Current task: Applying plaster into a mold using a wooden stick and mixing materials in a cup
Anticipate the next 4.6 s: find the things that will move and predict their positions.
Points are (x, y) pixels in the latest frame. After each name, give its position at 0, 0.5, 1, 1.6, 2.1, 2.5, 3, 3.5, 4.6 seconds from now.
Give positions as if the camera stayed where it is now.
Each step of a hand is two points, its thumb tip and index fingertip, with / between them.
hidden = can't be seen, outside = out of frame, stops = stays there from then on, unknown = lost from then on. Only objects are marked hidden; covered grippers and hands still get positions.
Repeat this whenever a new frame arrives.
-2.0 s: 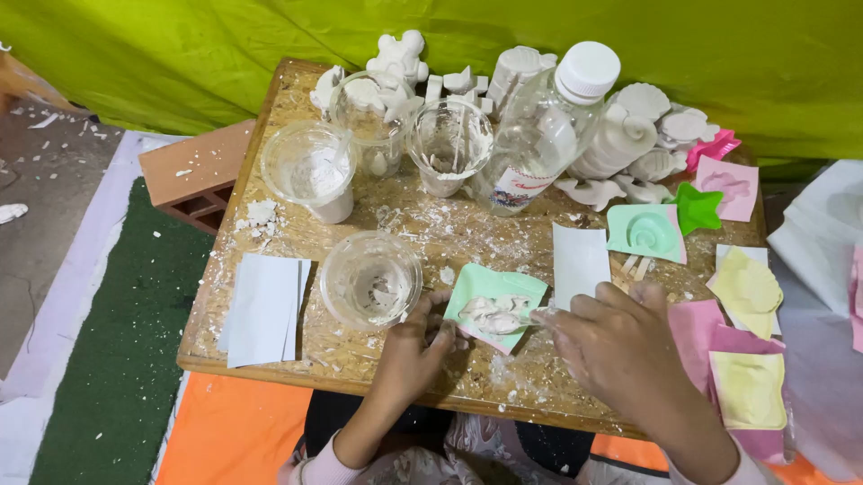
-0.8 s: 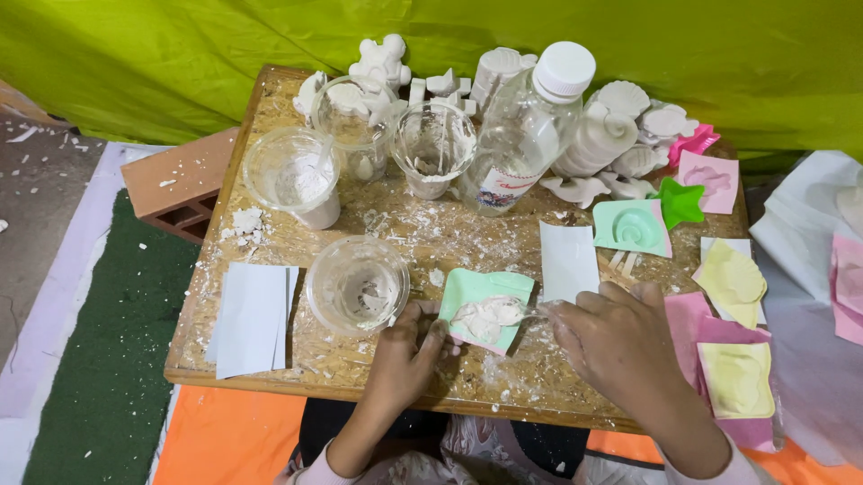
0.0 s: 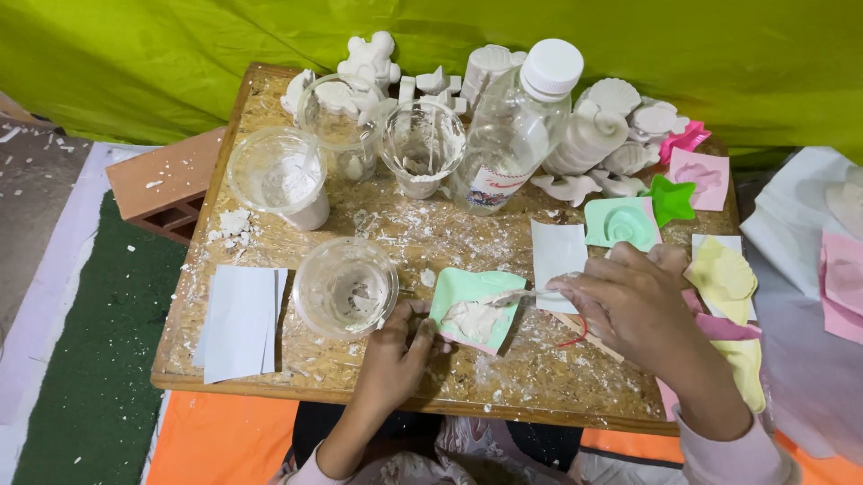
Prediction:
plaster-coated spoon: (531, 294) (534, 289) (536, 286) (531, 292) (518, 298) (535, 305) (539, 299) (534, 294) (543, 317)
right hand: (576, 295)/(552, 290) (577, 282)/(559, 283) (578, 281)/(564, 281) (574, 299)/(551, 286) (562, 299)/(533, 292) (582, 306)/(557, 299) (583, 299)/(558, 290) (573, 296)/(553, 287) (581, 337)/(564, 329)

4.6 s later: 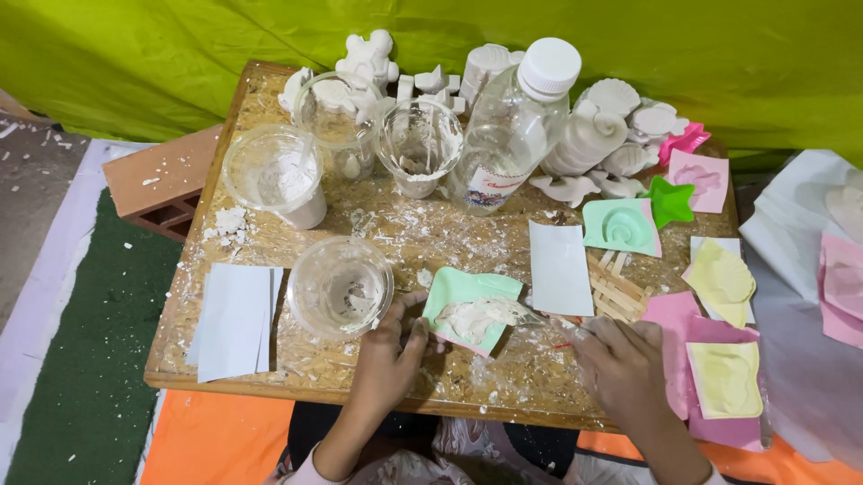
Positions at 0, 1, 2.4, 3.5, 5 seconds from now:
plaster-coated spoon: (541, 319) (535, 303) (514, 311) (512, 310) (542, 322)
left hand: (421, 325)/(423, 298) (421, 325)/(425, 298) (423, 325)/(425, 297) (422, 322)/(425, 296) (430, 345)/(432, 319)
right hand: (579, 340)/(562, 332) (594, 319)/(566, 302) (556, 320)/(543, 308) (541, 314)/(531, 313) (589, 336)/(560, 319)

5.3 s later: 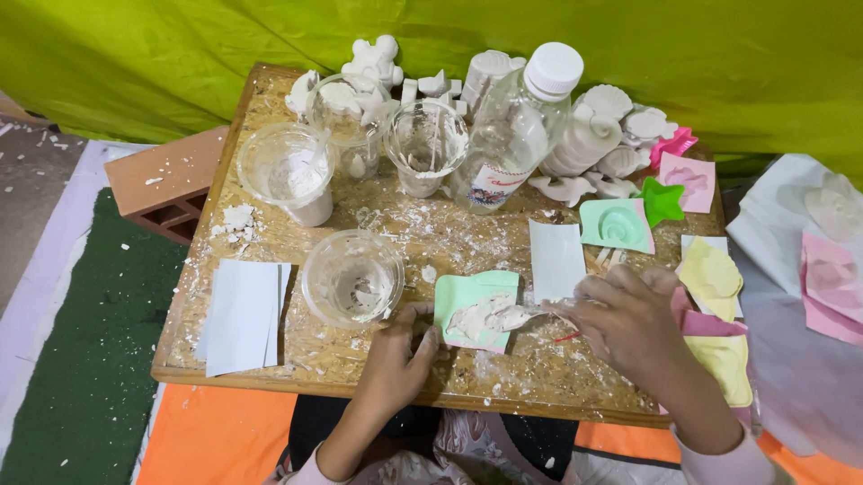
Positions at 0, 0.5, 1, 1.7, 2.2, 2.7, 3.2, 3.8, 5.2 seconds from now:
plaster-coated spoon: (541, 311) (548, 281) (555, 273) (546, 275) (546, 277) (551, 268) (548, 285) (547, 305) (509, 355)
left hand: (435, 331)/(440, 311) (437, 329)/(441, 308) (438, 331)/(440, 310) (437, 331)/(440, 309) (437, 332)/(440, 309) (439, 332)/(440, 307) (439, 329)/(438, 302) (443, 344)/(441, 310) (450, 355)/(439, 324)
right hand: (584, 322)/(565, 313) (579, 281)/(556, 272) (602, 270)/(571, 263) (596, 264)/(557, 262) (587, 268)/(562, 267) (587, 263)/(567, 258) (582, 280)/(555, 278) (579, 320)/(571, 304) (532, 384)/(519, 364)

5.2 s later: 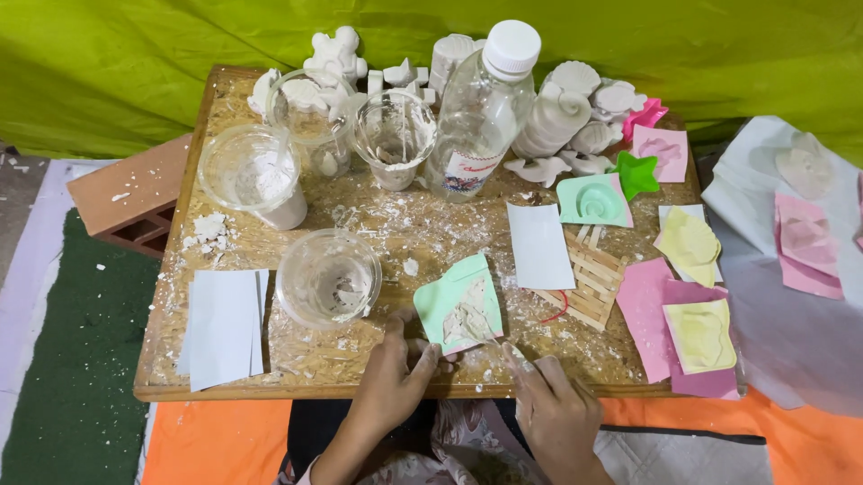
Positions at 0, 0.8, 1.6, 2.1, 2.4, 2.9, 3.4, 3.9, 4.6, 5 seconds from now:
plaster-coated spoon: (496, 341) (506, 333) (516, 310) (503, 312) (497, 313) (501, 317) (492, 306) (493, 293) (478, 288) (490, 290)
left hand: (437, 347)/(424, 316) (436, 344)/(425, 318) (423, 330)/(426, 323) (419, 323)/(430, 303) (412, 323)/(416, 286) (411, 309)/(413, 291) (408, 310)/(412, 288) (409, 305)/(413, 285) (418, 301)/(417, 299) (416, 291)/(405, 283)
right hand: (521, 367)/(507, 349) (528, 361)/(528, 349) (552, 332)/(543, 316) (548, 327)/(523, 309) (548, 334)/(529, 325) (540, 330)/(514, 319) (524, 318)/(487, 302) (535, 294)/(499, 283) (492, 286)/(500, 286) (515, 286)/(520, 288)

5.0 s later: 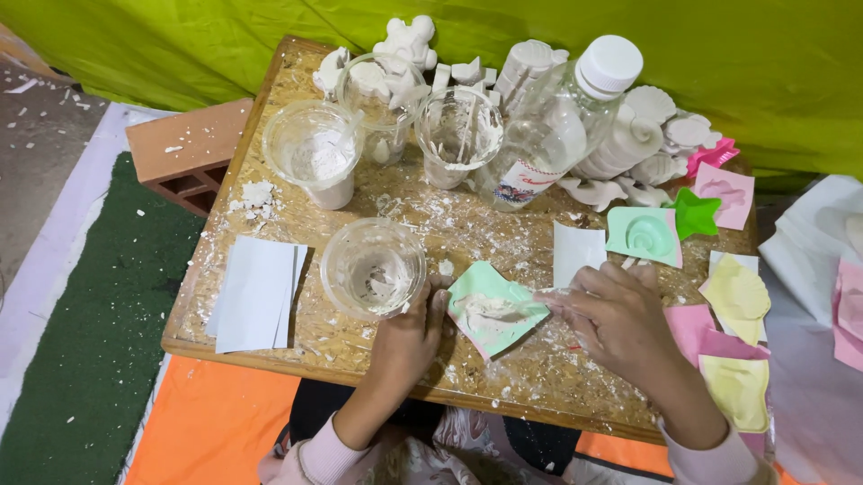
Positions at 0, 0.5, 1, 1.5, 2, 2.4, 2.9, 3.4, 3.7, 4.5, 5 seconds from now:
plaster-coated spoon: (529, 307) (531, 315) (521, 308) (531, 289) (533, 307) (533, 314) (532, 323) (536, 327) (532, 310) (541, 322) (540, 321)
left hand: (453, 295)/(440, 284) (441, 302)/(433, 292) (444, 308)/(437, 317) (466, 302)/(439, 303) (441, 303)/(434, 289) (442, 307)/(433, 292) (441, 305)/(433, 275) (442, 304)/(430, 283) (440, 305)/(450, 280) (439, 310)/(448, 281) (436, 311)/(447, 284)
right hand: (557, 309)/(559, 311) (554, 320)/(568, 329) (552, 306)/(528, 298) (563, 296)/(574, 305) (571, 319)/(541, 301) (569, 325)/(542, 310) (573, 332)/(538, 319) (569, 342)/(557, 335) (573, 328)/(545, 302) (584, 350)/(563, 328) (579, 338)/(575, 336)

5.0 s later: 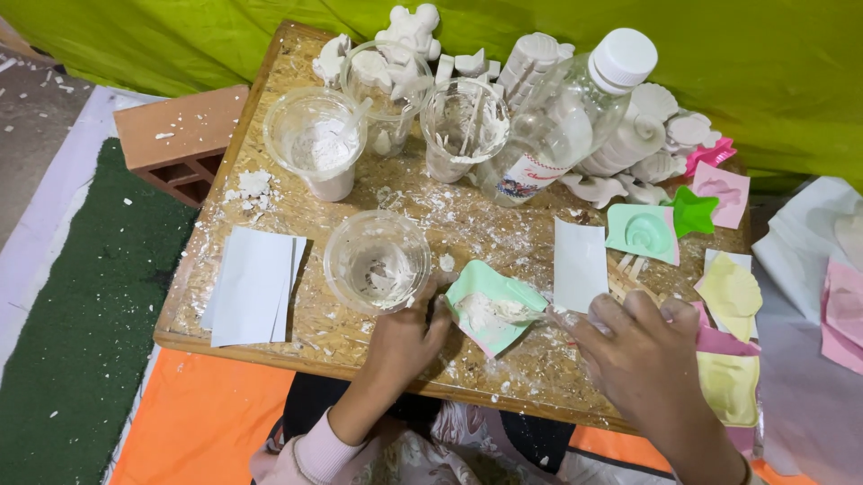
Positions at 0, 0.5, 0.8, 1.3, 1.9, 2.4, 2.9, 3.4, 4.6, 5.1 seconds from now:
plaster-coated spoon: (542, 315) (529, 318) (533, 320) (536, 308) (517, 323) (526, 322) (538, 329) (543, 327) (518, 362) (523, 359)
left hand: (438, 304)/(449, 277) (440, 306)/(449, 278) (443, 308)/(444, 276) (444, 308)/(452, 282) (440, 308)/(453, 281) (440, 310)/(453, 282) (442, 309)/(453, 283) (442, 312)/(451, 282) (453, 358)/(437, 295) (453, 363)/(439, 299)
right hand: (581, 332)/(578, 330) (565, 342)/(550, 326) (575, 343)/(543, 316) (564, 326)/(550, 307) (553, 337)/(520, 313) (571, 334)/(535, 316) (592, 342)/(549, 326) (590, 350)/(580, 345) (551, 402)/(534, 370) (547, 390)/(537, 363)

